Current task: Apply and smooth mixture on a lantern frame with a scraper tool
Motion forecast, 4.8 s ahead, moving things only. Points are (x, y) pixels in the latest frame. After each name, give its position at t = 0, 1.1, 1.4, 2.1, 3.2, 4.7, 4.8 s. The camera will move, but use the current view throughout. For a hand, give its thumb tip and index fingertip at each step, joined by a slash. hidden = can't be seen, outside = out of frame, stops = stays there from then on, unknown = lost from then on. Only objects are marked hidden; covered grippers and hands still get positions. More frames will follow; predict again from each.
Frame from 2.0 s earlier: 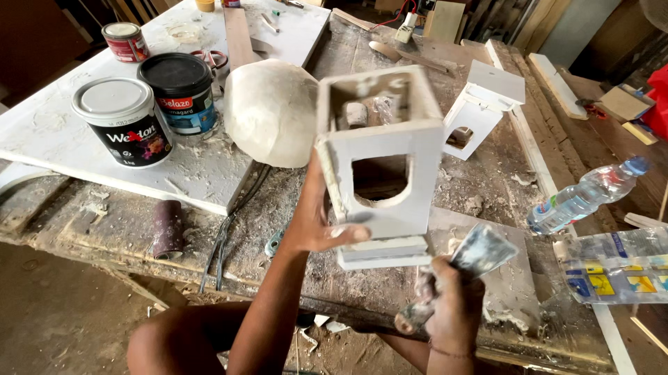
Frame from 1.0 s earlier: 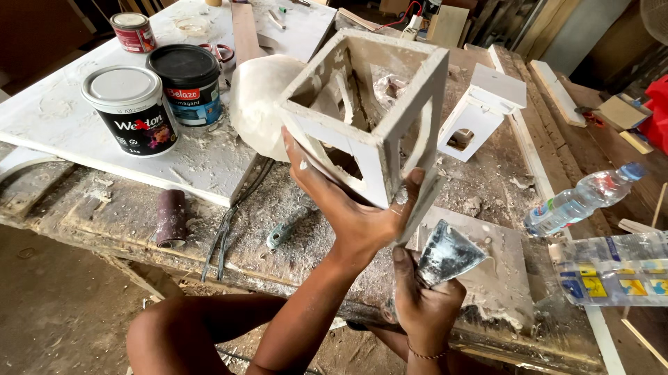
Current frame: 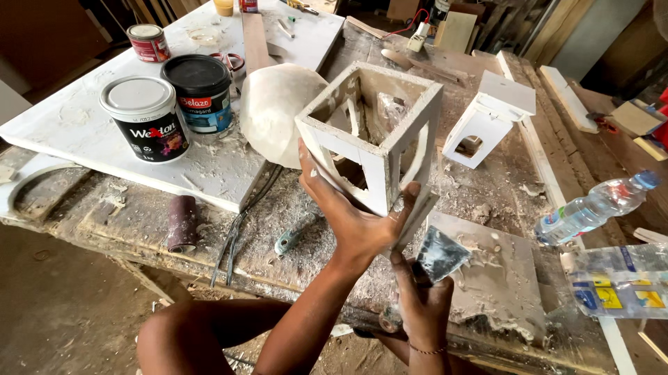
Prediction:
white open-ended lantern frame: (373, 146) (370, 197) (339, 208) (305, 239) (218, 278) (343, 186) (355, 185)
metal scraper with worn handle: (430, 269) (403, 286) (404, 284) (423, 314) (397, 322) (517, 287) (510, 286)
left hand: (414, 188)/(302, 143) (375, 207)/(336, 167) (337, 242)/(297, 206) (302, 229)/(338, 178) (262, 259)/(261, 244) (338, 189)/(305, 155) (348, 181)/(319, 153)
right hand: (395, 260)/(398, 283) (371, 277)/(375, 305) (370, 282)/(387, 282) (368, 337)/(383, 306) (342, 336)/(356, 299) (512, 296)/(518, 281) (508, 301)/(513, 289)

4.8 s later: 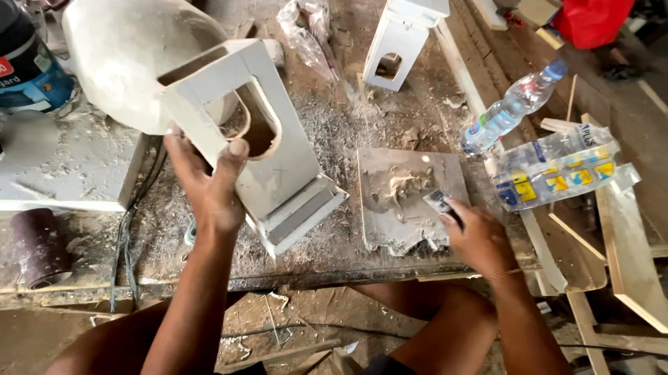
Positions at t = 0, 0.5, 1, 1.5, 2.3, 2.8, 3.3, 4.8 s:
white open-ended lantern frame: (253, 146) (268, 138) (320, 50) (309, 90) (318, 94) (302, 81) (308, 86) (291, 74)
metal scraper with worn handle: (445, 208) (435, 204) (458, 204) (437, 194) (328, 209) (350, 201) (350, 187) (362, 166)
left hand: (238, 145)/(193, 114) (261, 144)/(198, 106) (305, 24)/(264, 2) (297, 77)/(276, 57) (314, 100)/(278, 53) (298, 91)/(255, 40) (297, 87)/(264, 45) (274, 83)/(237, 37)
right hand: (444, 224)/(448, 210) (445, 216)/(438, 205) (472, 199)/(469, 192) (451, 204)/(417, 218) (329, 239)/(329, 203) (354, 236)/(350, 196) (354, 217)/(350, 182) (360, 193)/(364, 169)

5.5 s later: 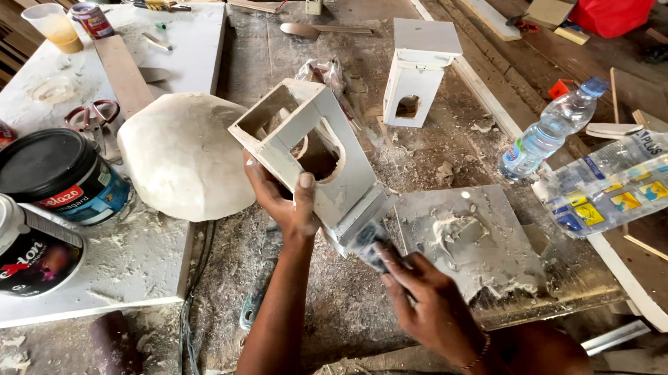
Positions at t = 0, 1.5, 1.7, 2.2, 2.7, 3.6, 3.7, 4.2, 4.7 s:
white open-ended lantern frame: (311, 161) (304, 160) (307, 159) (311, 157) (310, 157) (287, 160) (287, 159) (294, 163) (303, 169)
metal scraper with worn handle: (376, 250) (365, 268) (353, 283) (366, 258) (370, 251) (406, 239) (405, 241) (373, 242) (418, 256)
left hand: (304, 176)/(249, 142) (291, 171)/(237, 144) (294, 172)/(240, 141) (305, 178)/(245, 141) (304, 175)/(245, 143) (284, 176)/(222, 159) (280, 175)/(228, 156) (285, 175)/(234, 147) (288, 170)/(250, 145)
right hand: (388, 281)/(383, 245) (379, 294)/(371, 261) (369, 309)/(359, 276) (383, 291)/(373, 254) (383, 284)/(370, 246) (360, 259)/(371, 250) (370, 260)/(377, 249) (390, 267)/(379, 245) (434, 271)/(412, 271)

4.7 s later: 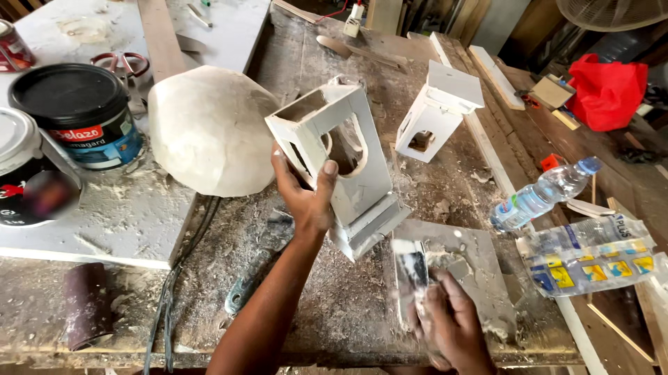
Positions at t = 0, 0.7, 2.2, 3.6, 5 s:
metal scraper with worn handle: (415, 276) (425, 281) (373, 297) (461, 240) (393, 261)
left hand: (328, 163)/(292, 132) (315, 158)/(289, 129) (342, 169)/(285, 128) (334, 178)/(297, 129) (343, 182)/(295, 127)
right hand: (429, 293)/(406, 289) (431, 312)/(418, 303) (385, 326)/(365, 298) (457, 278)/(464, 239) (405, 303)/(397, 260)

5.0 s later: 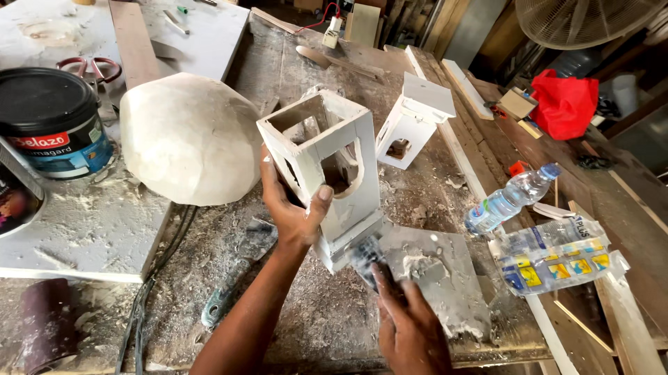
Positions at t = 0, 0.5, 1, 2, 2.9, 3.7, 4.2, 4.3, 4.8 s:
white open-ended lantern frame: (326, 175) (321, 176) (328, 189) (284, 221) (262, 241) (241, 228) (245, 239) stops
metal scraper with worn handle: (374, 267) (360, 272) (428, 278) (360, 286) (362, 295) (362, 300) (344, 308) (343, 308) (353, 304)
left hand: (324, 189)/(276, 135) (320, 186)/(265, 136) (320, 166)/(293, 140) (284, 236)/(210, 205) (256, 251)/(199, 222) (232, 254)/(157, 242) (245, 268)/(167, 243) (248, 268)/(155, 248) (238, 268)/(157, 248)
right hand: (386, 307)/(378, 265) (367, 308)/(364, 271) (445, 294)/(423, 290) (374, 321)/(365, 289) (399, 313)/(367, 297) (392, 327)/(370, 299) (380, 328)/(346, 304) (380, 328)/(346, 307) (397, 328)/(356, 299)

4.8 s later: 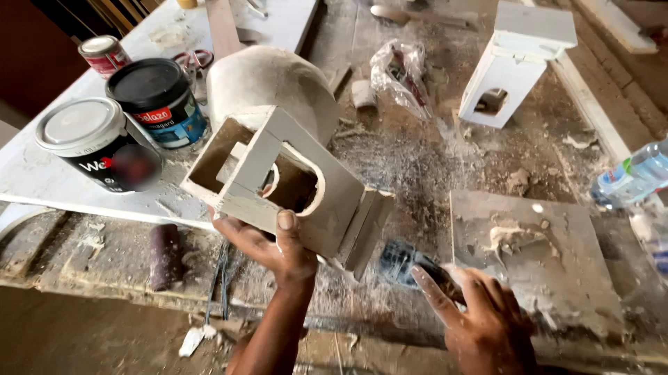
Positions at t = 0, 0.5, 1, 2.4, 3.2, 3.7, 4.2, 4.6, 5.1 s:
white open-ended lantern frame: (289, 193) (314, 181) (316, 183) (324, 204) (315, 202) (317, 198) (328, 198) (318, 196) (324, 199)
metal scraper with worn handle: (417, 271) (427, 266) (433, 258) (458, 246) (476, 236) (471, 234) (468, 228) (472, 228) (470, 236)
left hand: (282, 218)/(221, 199) (312, 211)/(242, 202) (316, 216)/(245, 209) (323, 244)/(259, 205) (309, 236)/(251, 192) (317, 240)/(245, 196) (322, 236)/(248, 190) (310, 234)/(249, 190) (321, 241)/(253, 194)
right hand: (471, 304)/(419, 265) (472, 303)/(429, 269) (469, 291)/(436, 257) (505, 292)/(461, 245) (505, 279)/(484, 237) (512, 283)/(480, 233) (500, 269)/(481, 230) (513, 265)/(479, 231) (503, 269)/(468, 235)

